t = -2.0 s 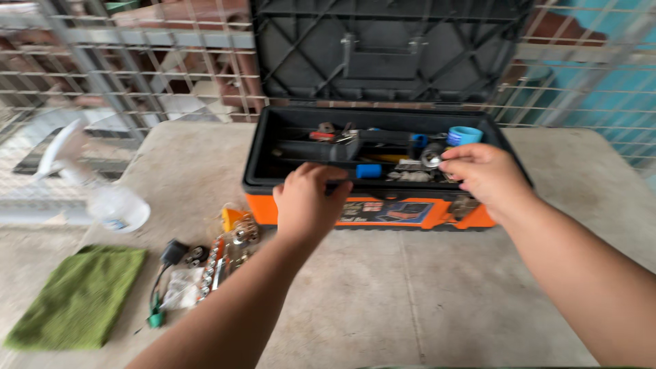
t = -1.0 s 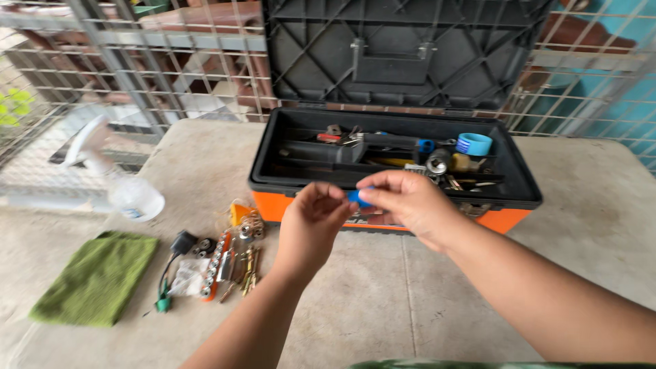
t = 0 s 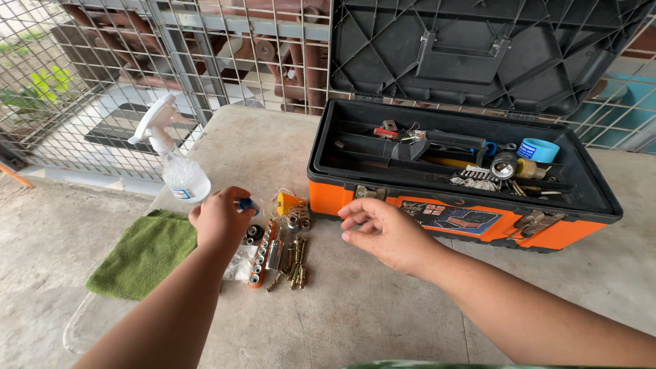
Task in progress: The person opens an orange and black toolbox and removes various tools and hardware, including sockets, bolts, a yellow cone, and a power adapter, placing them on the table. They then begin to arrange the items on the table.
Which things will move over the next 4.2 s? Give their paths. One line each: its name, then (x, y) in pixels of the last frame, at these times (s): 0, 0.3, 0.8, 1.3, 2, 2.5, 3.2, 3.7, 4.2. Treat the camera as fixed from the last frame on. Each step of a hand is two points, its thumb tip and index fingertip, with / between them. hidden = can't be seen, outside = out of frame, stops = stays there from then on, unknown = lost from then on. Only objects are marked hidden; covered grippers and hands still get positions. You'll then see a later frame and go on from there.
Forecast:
small blue pipe fitting: (244, 204) (249, 212) (254, 217) stops
black bulb socket: (503, 165) (503, 165) (503, 165) (506, 162) (423, 221) (338, 228) (253, 199) (264, 204) (264, 204)
left hand: (254, 213)/(248, 198) (252, 221)/(250, 206) (354, 222)/(344, 208) (432, 240)/(419, 231) (415, 229)/(413, 231) (305, 232)/(312, 225) (252, 196)/(250, 190) (262, 203)/(262, 191) (357, 225)/(353, 215)
right hand: (345, 238)/(341, 218) (346, 238)/(343, 220) (400, 199)/(400, 185) (509, 166)/(517, 155) (443, 219)/(424, 212) (358, 239)/(347, 224) (352, 244)/(345, 235) (358, 240)/(351, 232) (438, 168)/(435, 156)

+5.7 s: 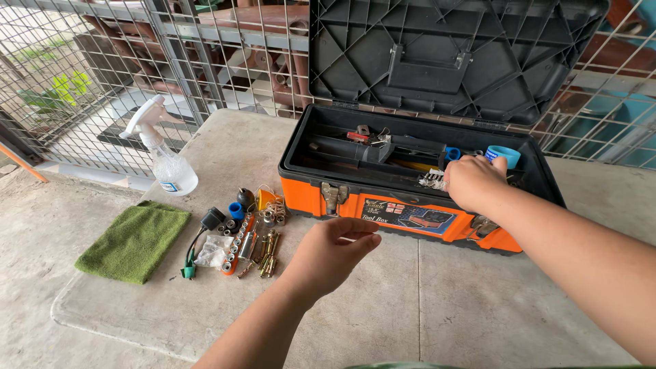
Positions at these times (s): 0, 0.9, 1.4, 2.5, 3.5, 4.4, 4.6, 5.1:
bundle of white string: (434, 182) (358, 175) (300, 253) (279, 253) (285, 248) stops
metal anchor bolt: hidden hidden hidden hidden hidden (434, 162) (419, 177) (361, 205)
left hand: (376, 239)/(374, 229) (312, 206)/(319, 196) (281, 246)/(283, 242) (235, 276)/(241, 273) (356, 222)/(359, 223) (402, 192)/(401, 187) (408, 184)/(408, 179) (354, 205)/(358, 206)
right hand: (452, 187)/(448, 187) (363, 175)/(350, 181) (298, 252)/(294, 252) (277, 249)/(284, 246) (431, 184)/(429, 181) (453, 154)/(452, 152) (442, 170)/(437, 170) (430, 182)/(427, 178)

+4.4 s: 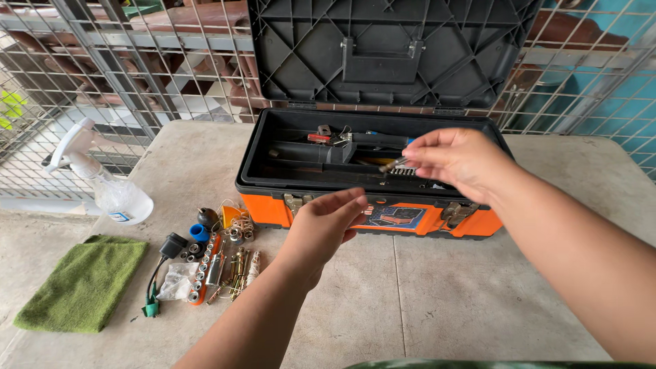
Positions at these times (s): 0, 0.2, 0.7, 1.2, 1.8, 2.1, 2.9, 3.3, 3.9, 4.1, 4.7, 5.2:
metal anchor bolt: (394, 164) (379, 184) (321, 221) (331, 225) (327, 223) (270, 248) (206, 312) (208, 310) (199, 315) (201, 314) (207, 312) (207, 322)
brass-colored anchor bolt: hidden hidden hidden hidden (386, 156) (329, 196) (265, 307) (255, 312) (227, 306) (216, 306) (213, 305) (217, 309)
left hand: (362, 202)/(362, 195) (367, 194)/(367, 187) (311, 223)/(317, 223) (312, 225)/(318, 224) (300, 227)/(308, 227) (243, 241)/(251, 247) (179, 314)/(183, 313) (184, 314)/(183, 315) (196, 322)/(203, 317) (185, 316)/(196, 313) (187, 313)/(192, 308) (191, 338)/(195, 311)
right hand: (412, 153)/(411, 151) (402, 174)/(397, 173) (393, 183)/(390, 178) (383, 185)/(379, 184) (389, 146)/(387, 141) (338, 180)/(335, 177) (254, 296)/(253, 293) (241, 302)/(241, 299) (224, 294)/(226, 295) (219, 296)/(219, 297) (220, 315)/(222, 310) (242, 309)/(243, 306)

